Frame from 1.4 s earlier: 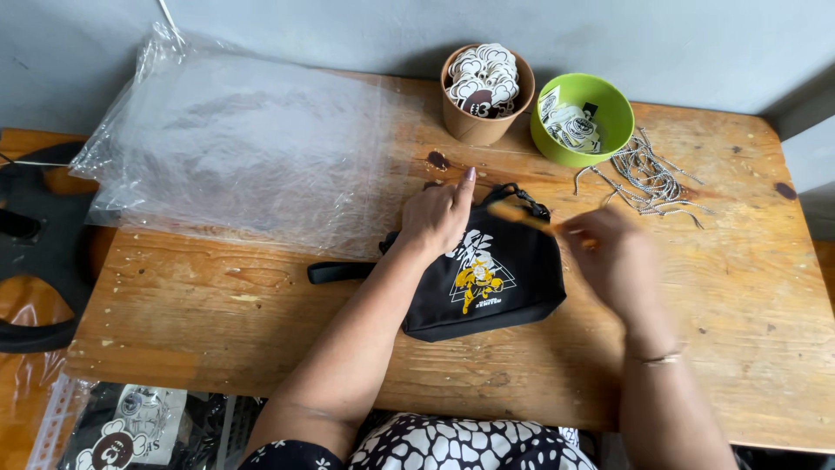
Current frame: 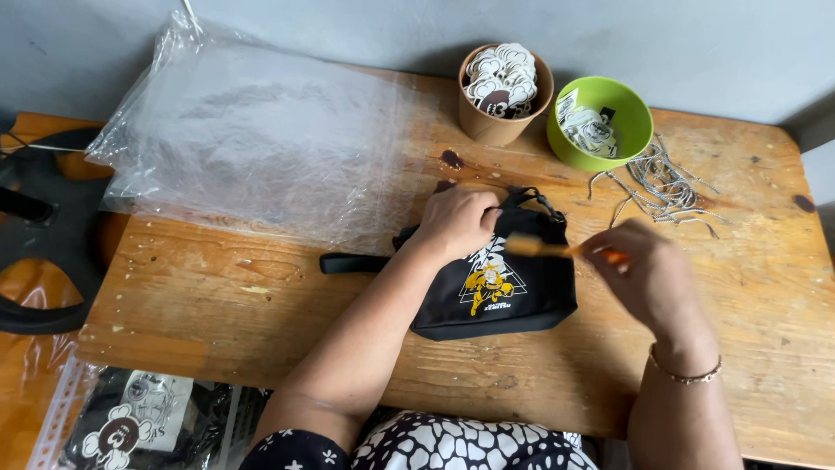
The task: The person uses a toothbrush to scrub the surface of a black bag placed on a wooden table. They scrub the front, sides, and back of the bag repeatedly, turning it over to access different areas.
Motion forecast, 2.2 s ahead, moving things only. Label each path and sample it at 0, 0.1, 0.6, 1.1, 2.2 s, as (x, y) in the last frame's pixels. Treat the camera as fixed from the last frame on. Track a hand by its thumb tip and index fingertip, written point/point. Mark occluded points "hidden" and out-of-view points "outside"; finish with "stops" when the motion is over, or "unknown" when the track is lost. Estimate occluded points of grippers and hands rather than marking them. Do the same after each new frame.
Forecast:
black printed pouch bag: (496, 274) (498, 275) (495, 267) (509, 268) (513, 256)
orange toothbrush: (568, 252) (547, 269) (548, 238) hidden (560, 275)
left hand: (497, 210)/(492, 220) (503, 214)/(494, 224) (542, 299)/(500, 238) (542, 294)/(539, 246) (511, 264)/(502, 205)
right hand: (586, 253)/(585, 251) (566, 268)/(563, 269) (573, 249)/(566, 237) (541, 228)/(534, 222) (587, 278)/(578, 268)

